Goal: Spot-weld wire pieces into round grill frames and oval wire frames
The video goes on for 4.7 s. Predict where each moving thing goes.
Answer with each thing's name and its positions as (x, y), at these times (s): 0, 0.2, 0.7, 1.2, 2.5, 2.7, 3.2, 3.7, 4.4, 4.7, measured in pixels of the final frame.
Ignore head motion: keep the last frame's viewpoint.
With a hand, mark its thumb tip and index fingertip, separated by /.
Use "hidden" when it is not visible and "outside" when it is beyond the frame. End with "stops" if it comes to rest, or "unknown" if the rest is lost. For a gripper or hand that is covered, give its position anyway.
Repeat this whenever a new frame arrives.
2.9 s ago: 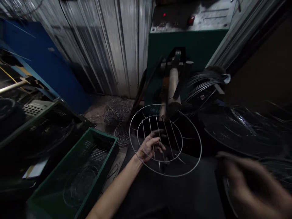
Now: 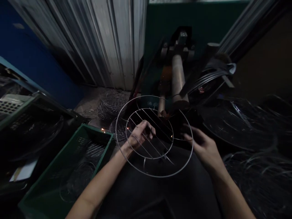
round wire grill frame: (154, 136) (152, 135) (150, 131) (150, 130) (151, 128) (149, 126) (152, 129) (152, 131) (151, 128) (154, 133)
left hand: (146, 121)/(149, 128) (146, 124)/(146, 130) (141, 121)/(144, 127) (141, 121)/(145, 126) (145, 124)/(145, 127) (145, 124)/(145, 125) (146, 121)/(152, 120) (156, 124)/(159, 120) (154, 120)/(155, 117) (154, 123)/(155, 121)
right hand: (182, 130)/(182, 122) (180, 125)/(179, 122) (175, 114)/(175, 114) (174, 112)/(173, 112) (172, 115)/(175, 116) (172, 113)/(174, 114) (181, 133)/(182, 125) (177, 120)/(180, 120) (175, 117)/(177, 115) (181, 136)/(180, 130)

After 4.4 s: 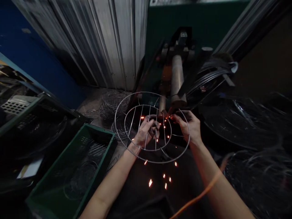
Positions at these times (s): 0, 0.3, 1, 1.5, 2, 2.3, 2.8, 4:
round wire grill frame: (151, 128) (155, 133) (149, 124) (150, 126) (148, 128) (150, 125) (150, 124) (149, 123)
left hand: (155, 121)/(156, 118) (155, 123)/(156, 121) (150, 114)/(153, 113) (153, 115)/(153, 119) (150, 115)/(151, 119) (151, 112)/(151, 116) (152, 112)/(152, 116) (144, 110)/(146, 112)
right hand: (176, 118)/(178, 116) (181, 136)/(181, 131) (172, 115)/(175, 116) (181, 138)/(181, 132) (173, 118)/(174, 118) (173, 115)/(175, 115) (179, 134)/(182, 126) (173, 114)/(176, 115)

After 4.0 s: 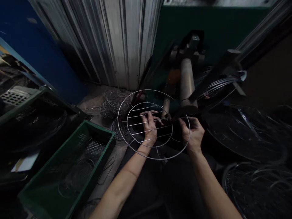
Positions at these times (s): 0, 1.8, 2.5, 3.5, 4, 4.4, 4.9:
round wire grill frame: (153, 124) (177, 143) (167, 166) (180, 187) (180, 187) (180, 187) (178, 191)
left hand: (149, 110)/(150, 112) (176, 133)/(162, 133) (170, 178)/(163, 168) (187, 147)/(188, 134) (236, 143)/(228, 132) (181, 187)/(183, 177) (168, 176)/(171, 171)

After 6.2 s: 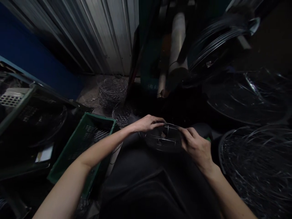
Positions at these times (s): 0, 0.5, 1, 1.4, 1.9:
round wire grill frame: (162, 137) (151, 109) (156, 106) stops
short wire piece: (170, 126) (160, 99) (167, 97) stops
left hand: (166, 123)/(168, 124) (155, 99)/(156, 102) (161, 95)/(163, 97) stops
right hand: (181, 132)/(178, 126) (168, 104)/(166, 102) (174, 100)/(173, 99) stops

